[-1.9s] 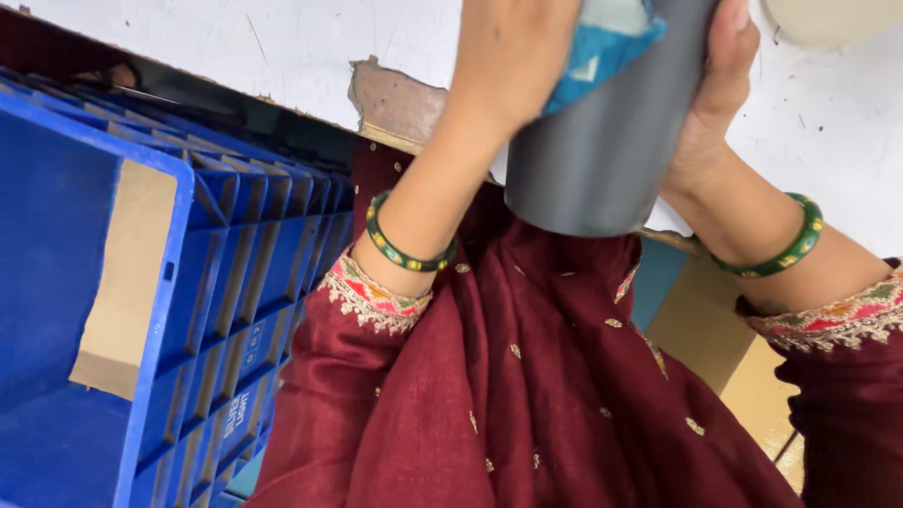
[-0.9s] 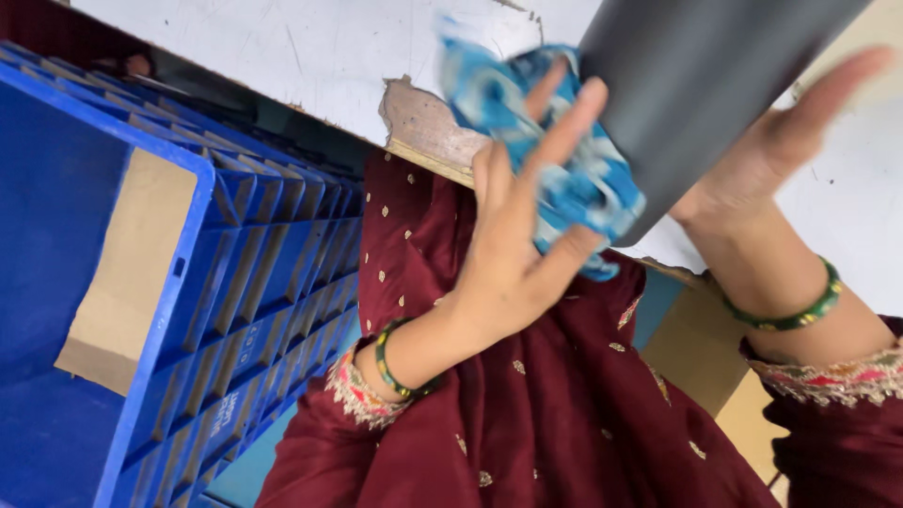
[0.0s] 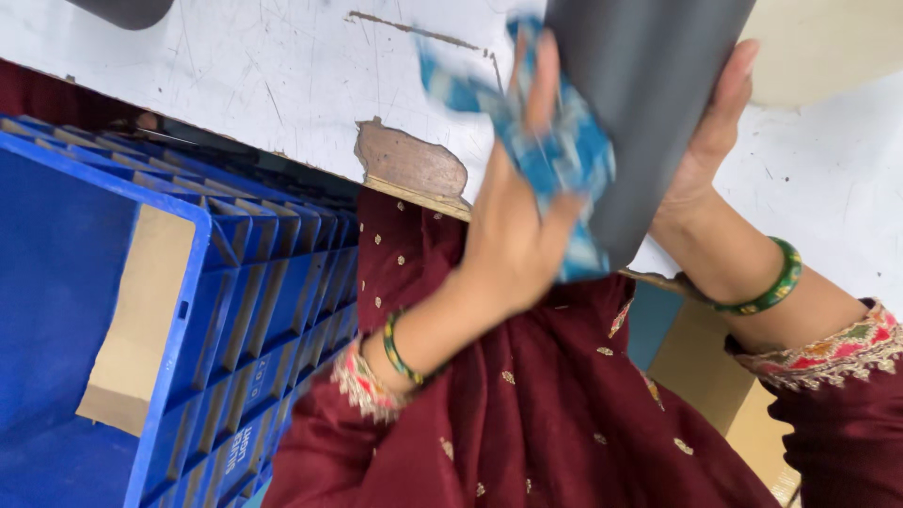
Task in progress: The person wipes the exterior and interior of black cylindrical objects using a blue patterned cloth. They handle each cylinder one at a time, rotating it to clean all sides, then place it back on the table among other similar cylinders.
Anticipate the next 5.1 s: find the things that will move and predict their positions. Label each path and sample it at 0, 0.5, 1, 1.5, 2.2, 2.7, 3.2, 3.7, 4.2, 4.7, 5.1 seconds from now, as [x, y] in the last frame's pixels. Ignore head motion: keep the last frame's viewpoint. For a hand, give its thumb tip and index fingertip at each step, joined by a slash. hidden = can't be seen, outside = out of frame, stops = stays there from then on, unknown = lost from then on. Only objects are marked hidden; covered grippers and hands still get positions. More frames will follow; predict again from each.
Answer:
blue patterned cloth: [557, 148] [550, 247] [541, 233] [605, 65] [512, 169] [503, 202] [491, 246] [599, 121] [555, 111] [564, 316] [597, 334]
black cylindrical light with wires: [642, 106] [664, 101] [629, 127] [606, 181] [645, 123] [632, 137] [619, 128] [635, 110] [617, 156] [616, 170] [628, 145]
left hand: [587, 176]/[571, 97] [518, 207]/[567, 183] [599, 246]/[557, 125] [671, 57]/outside [538, 150]/[546, 87] [515, 166]/[519, 107] [497, 184]/[525, 154] [624, 200]/[589, 72] [577, 101]/outside [538, 206]/[584, 197] [555, 256]/[571, 239]
right hand: [755, 72]/[638, 43] [777, 68]/[598, 44] [777, 58]/[596, 71] [744, 54]/[632, 36] [786, 59]/[627, 66] [760, 76]/[642, 81] [751, 67]/[605, 53] [726, 51]/[598, 55] [707, 73]/[617, 53] [652, 91]/[556, 96] [619, 96]/[537, 71]

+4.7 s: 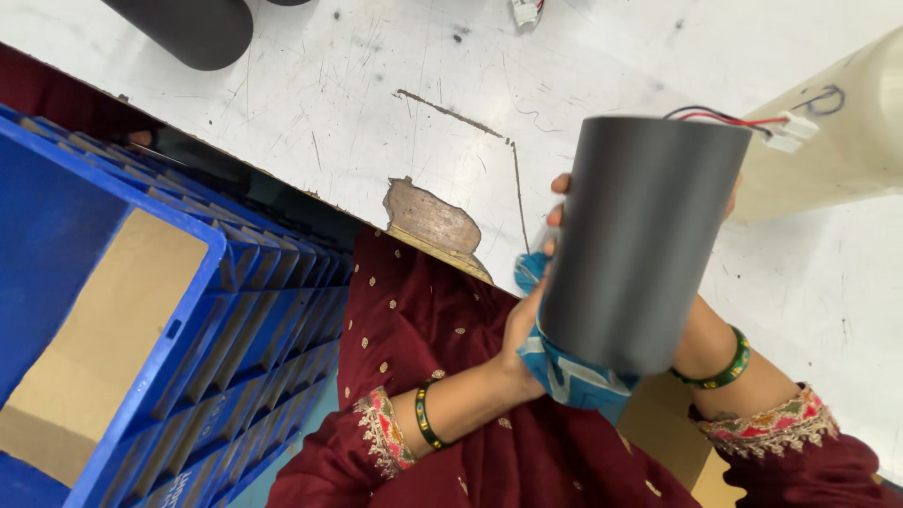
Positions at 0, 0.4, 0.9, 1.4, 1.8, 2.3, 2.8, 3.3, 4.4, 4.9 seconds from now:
blue patterned cloth: [576, 370] [604, 389] [457, 246] [586, 204] [593, 205] [508, 105] [488, 90] [424, 162] [456, 181] [424, 172]
black cylindrical light with wires: [638, 243] [687, 220] [654, 240] [644, 297] [684, 349] [653, 286] [608, 138] [523, 121] outside outside
left hand: [560, 263]/[601, 260] [570, 311]/[584, 295] [460, 240]/[458, 178] [630, 208]/[645, 145] [613, 218]/[623, 142] [513, 78]/[537, 64] [504, 75]/[504, 103] [399, 93]/[421, 96] [445, 136]/[453, 145] [418, 124]/[439, 128]
right hand: [676, 181]/[589, 171] [650, 183]/[577, 150] [683, 185]/[591, 171] [650, 257]/[560, 263] [642, 219]/[562, 220] [591, 211]/[535, 233] [629, 174]/[557, 236] [560, 226]/[660, 115] outside outside

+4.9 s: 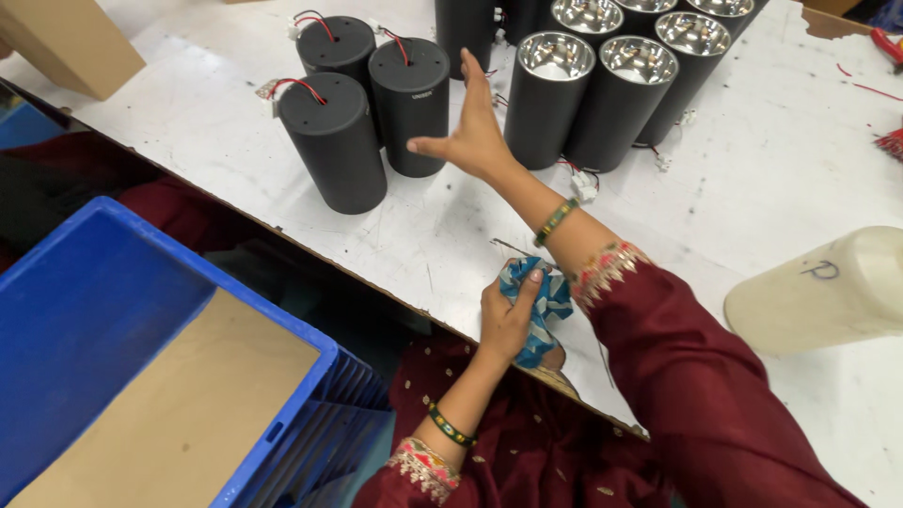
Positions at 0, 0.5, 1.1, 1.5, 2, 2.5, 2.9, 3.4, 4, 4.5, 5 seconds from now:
blue patterned cloth: [536, 303] [538, 297] [538, 299] [598, 271] [744, 267] [769, 285] [720, 303] [708, 340] [610, 294] [733, 303] [707, 316]
black cylindrical light with wires: [412, 106] [449, 113] [666, 306] [644, 320] [648, 333] [656, 344] [662, 338] [645, 317] [627, 328] [644, 341] [646, 326]
left hand: [539, 270]/[546, 273] [532, 268]/[537, 273] [532, 267]/[538, 267] [577, 248]/[602, 236] [743, 308]/[748, 261] [767, 325]/[787, 260] [710, 338]/[736, 272] [692, 422]/[748, 356] [617, 256]/[618, 244] [686, 295]/[735, 276] [675, 322]/[719, 293]
right hand: [410, 147]/[467, 49] [430, 135]/[490, 59] [656, 348]/[725, 256] [626, 377]/[663, 306] [628, 377]/[658, 306] [635, 379]/[656, 312] [631, 385]/[659, 306] [600, 382]/[604, 331] [624, 392]/[634, 321] [634, 384]/[653, 297] [634, 387]/[649, 304]

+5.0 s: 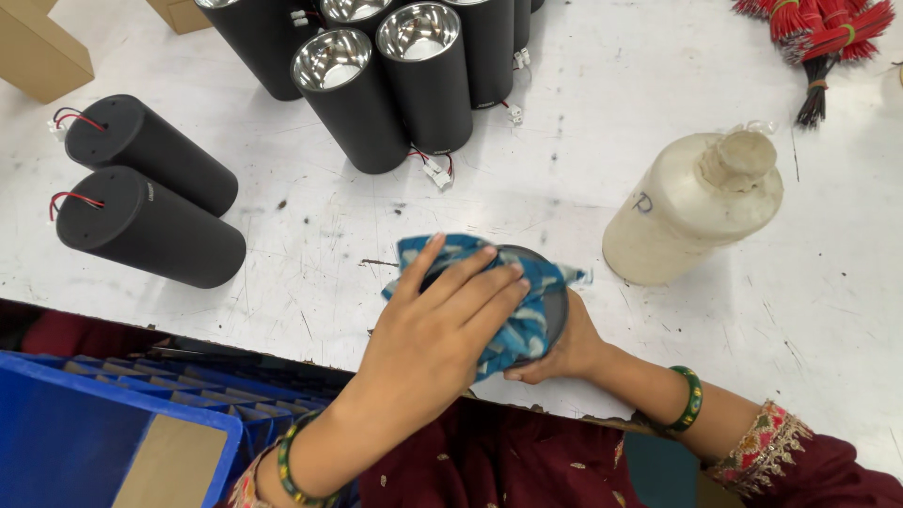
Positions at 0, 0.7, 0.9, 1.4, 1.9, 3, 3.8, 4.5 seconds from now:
blue patterned cloth: [508, 310] [415, 374] [553, 362] [553, 385] [460, 344] [516, 364] [551, 367] [564, 325]
black cylindrical light with wires: [525, 303] [503, 299] [513, 287] [514, 296] [534, 308] [527, 312] [530, 297] [527, 287]
left hand: [482, 325]/[511, 283] [373, 358]/[396, 320] [519, 378]/[550, 328] [536, 376]/[529, 315] [471, 341]/[477, 305] [498, 337]/[491, 274] [553, 390]/[560, 345] [560, 344]/[583, 292]
right hand: [514, 377]/[516, 283] [514, 366]/[515, 276] [510, 339]/[497, 299] [562, 294]/[506, 293] [585, 266]/[503, 265] [577, 274]/[514, 271] [579, 265]/[521, 273] [579, 261]/[522, 268]

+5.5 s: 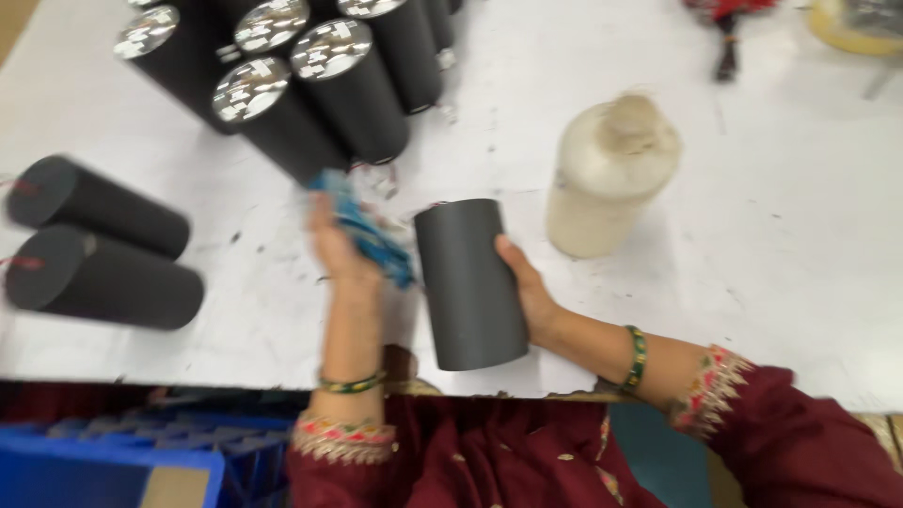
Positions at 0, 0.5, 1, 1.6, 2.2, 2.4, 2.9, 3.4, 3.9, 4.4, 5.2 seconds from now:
blue patterned cloth: [370, 230] [696, 59] [618, 104] [406, 176] [404, 106] [621, 120] [482, 143] [483, 316] [480, 319] [420, 279] [480, 344]
black cylindrical light with wires: [470, 285] [466, 297] [466, 292] [480, 291] [480, 289] [480, 284] [484, 282] [467, 256] [459, 265] [465, 279] [452, 276]
off-white plastic bottle: [610, 176] [610, 176] [622, 182] [424, 69] [525, 121] [622, 195] [609, 179] stops
left hand: [325, 179]/[351, 176] [672, 121]/[658, 88] [637, 182]/[590, 66] [346, 129]/[381, 110] [541, 132]/[422, 64] [623, 222]/[590, 117] [456, 141]/[486, 122] [479, 332]/[475, 321] [463, 327]/[474, 320] [430, 315]/[440, 309] [452, 347]/[467, 339]
right hand: [507, 237]/[461, 253] [499, 244]/[463, 251] [495, 246]/[464, 255] [497, 238]/[454, 258] [497, 239]/[455, 261] [506, 238]/[462, 261] [509, 224]/[461, 250] [507, 218]/[455, 237] [492, 228]/[444, 255] [482, 231]/[439, 256] [485, 235]/[440, 262]

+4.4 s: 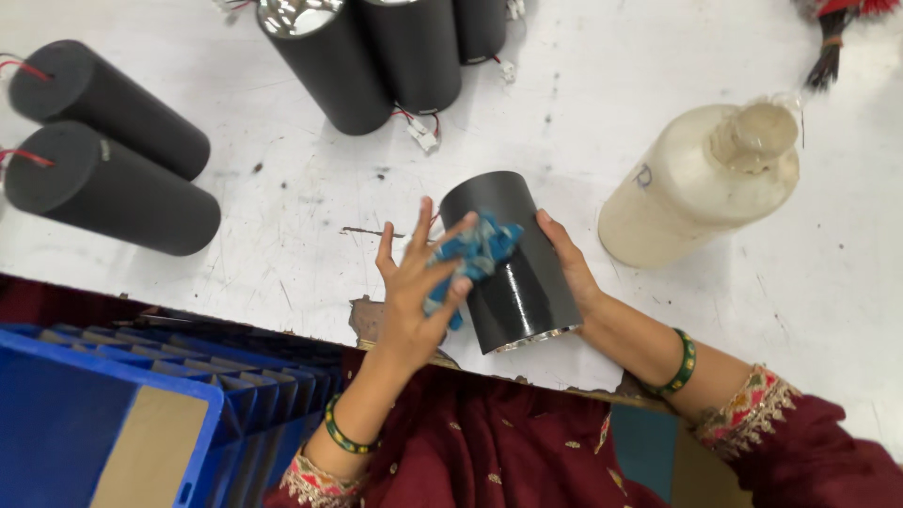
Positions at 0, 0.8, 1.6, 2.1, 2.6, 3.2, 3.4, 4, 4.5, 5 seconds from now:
blue patterned cloth: [473, 257] [527, 338] [480, 287] [495, 289] [511, 321] [496, 313] [527, 374] [535, 366] [474, 270] [531, 371]
black cylindrical light with wires: [511, 262] [498, 257] [510, 264] [503, 264] [494, 272] [500, 279] [500, 274] [495, 273] [507, 271] [500, 272]
left hand: [480, 299]/[487, 292] [499, 337]/[511, 329] [479, 340]/[500, 328] [485, 320]/[498, 314] [492, 333]/[500, 316] [485, 343]/[495, 322] [503, 369]/[498, 363] [500, 352]/[510, 336] [477, 322]/[484, 313] [502, 358]/[489, 360]
right hand: [541, 215]/[485, 233] [544, 221]/[485, 239] [546, 222]/[482, 242] [537, 219]/[476, 241] [532, 227]/[479, 245] [531, 236]/[476, 250] [535, 227]/[473, 240] stops

